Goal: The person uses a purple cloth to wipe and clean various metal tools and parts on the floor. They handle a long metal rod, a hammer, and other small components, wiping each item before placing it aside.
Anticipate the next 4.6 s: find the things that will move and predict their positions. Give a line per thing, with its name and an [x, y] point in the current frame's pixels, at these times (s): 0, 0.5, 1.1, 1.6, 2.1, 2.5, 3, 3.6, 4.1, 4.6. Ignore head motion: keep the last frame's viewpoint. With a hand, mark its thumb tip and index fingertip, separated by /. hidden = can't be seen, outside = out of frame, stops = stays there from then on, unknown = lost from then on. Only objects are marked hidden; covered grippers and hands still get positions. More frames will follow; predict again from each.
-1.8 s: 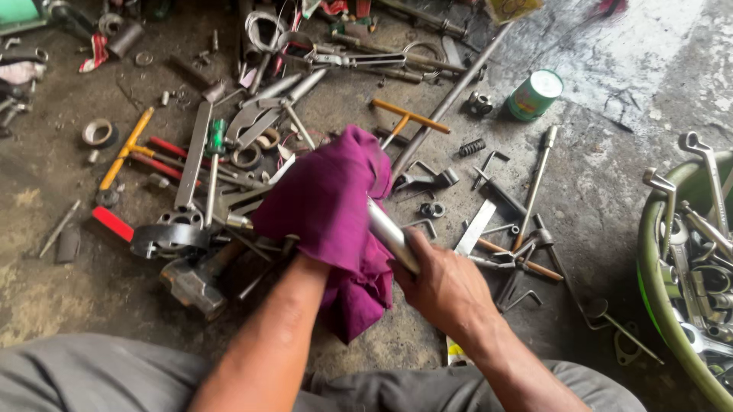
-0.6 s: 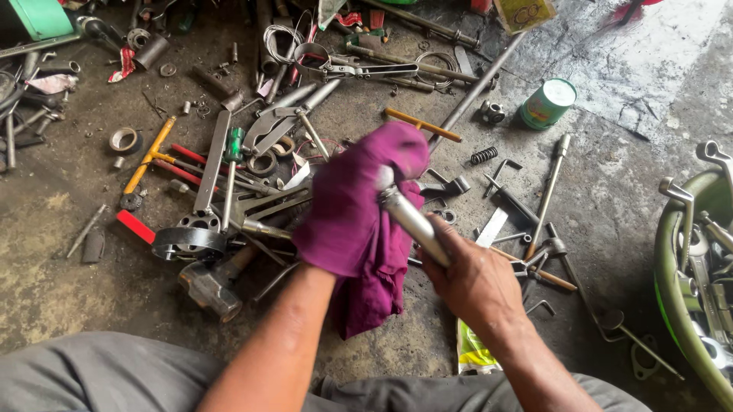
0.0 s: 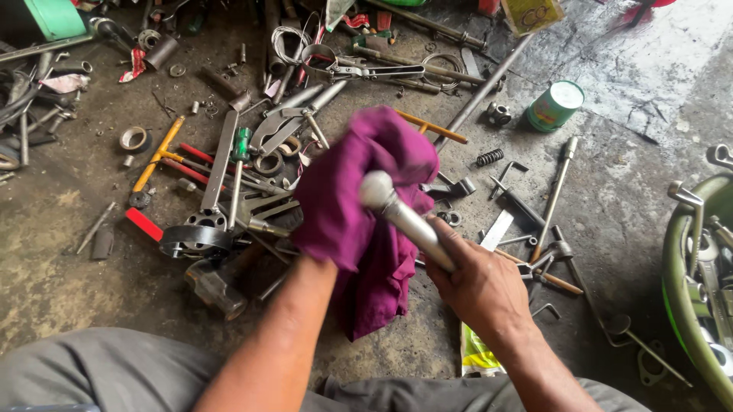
purple cloth: [364, 217] [348, 221] [399, 252] [410, 236] [400, 245] [416, 233] [393, 238] [450, 255] [357, 210] [364, 217]
silver ball-peen hammer: [415, 229] [424, 249] [444, 246] [442, 269] [460, 233] [462, 262] [459, 229] [434, 310] [477, 228] [512, 211]
left hand: [386, 164]/[396, 160] [366, 182]/[376, 178] [409, 187]/[419, 186] [403, 223]/[413, 224] [424, 201]/[434, 206] [396, 195]/[406, 199] [419, 193]/[428, 198] [416, 184]/[425, 189] [349, 146]/[364, 151] [369, 154]/[383, 159]
right hand: [424, 267]/[430, 215] [428, 292]/[435, 252] [465, 275]/[462, 247] [456, 291]/[457, 262] [481, 237]/[485, 242] [483, 269]/[474, 258] [482, 237]/[486, 235] [457, 280]/[445, 250] [512, 215]/[508, 196] [533, 217]/[543, 197]

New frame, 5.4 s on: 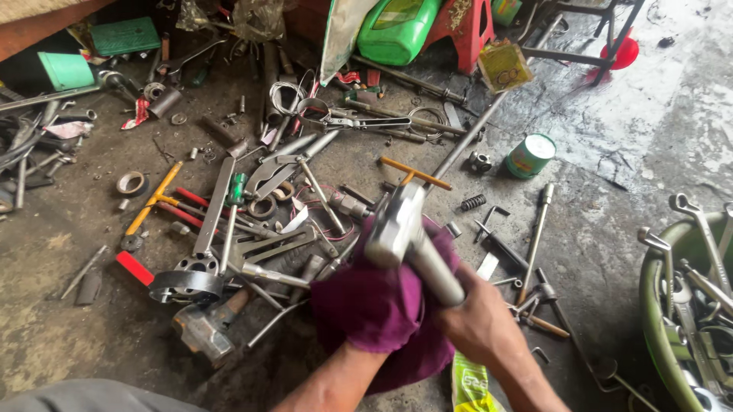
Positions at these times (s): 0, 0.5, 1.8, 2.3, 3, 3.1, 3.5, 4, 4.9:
purple cloth: [378, 309] [338, 258] [397, 217] [426, 304] [328, 232] [327, 238] [420, 277] [493, 278] [606, 317]
silver ball-peen hammer: [426, 261] [390, 282] [443, 310] [495, 217] [703, 257] [730, 262] hidden hidden hidden
left hand: [421, 242]/[427, 250] [352, 205]/[354, 220] [407, 267]/[403, 263] [475, 309]/[474, 298] [364, 217]/[363, 210] [361, 220]/[361, 215] [425, 266]/[436, 262] [356, 213]/[356, 212] [383, 276]/[378, 275]
right hand: [445, 312]/[449, 270] [401, 328]/[418, 297] [486, 266]/[430, 316] [517, 218]/[497, 221] unknown

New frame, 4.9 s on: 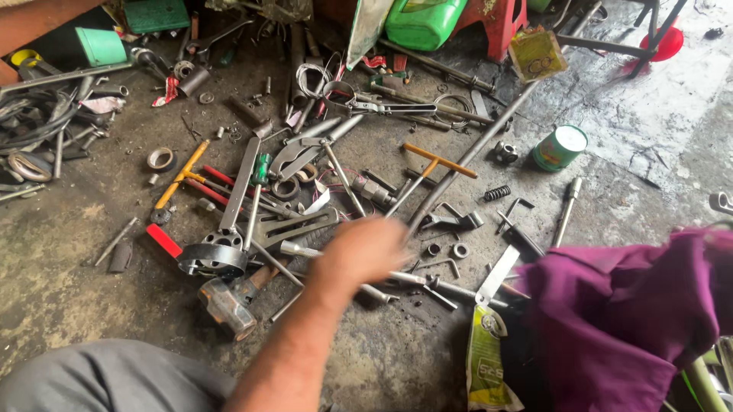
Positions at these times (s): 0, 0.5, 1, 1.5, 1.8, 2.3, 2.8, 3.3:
purple cloth: [624, 315] [595, 283] [516, 253] [519, 261] [511, 258] [581, 258] [500, 235] [491, 233]
long steel socket extension rod: [395, 276] [384, 270] [435, 232] [539, 293] [505, 274] [522, 293] [519, 295] [509, 289]
left hand: [403, 261]/[397, 260] [363, 280]/[367, 262] [409, 249]/[412, 250] [524, 324]/[517, 295] [497, 297]/[490, 284] [507, 293]/[509, 318] [541, 296]/[528, 305] [515, 294]/[497, 302]
right hand: [682, 258]/[673, 234] [677, 236]/[661, 227] [527, 252]/[512, 218] [590, 217]/[576, 218] [563, 221]/[557, 202] [654, 215]/[660, 209] [584, 203]/[573, 196] [561, 212]/[543, 221]

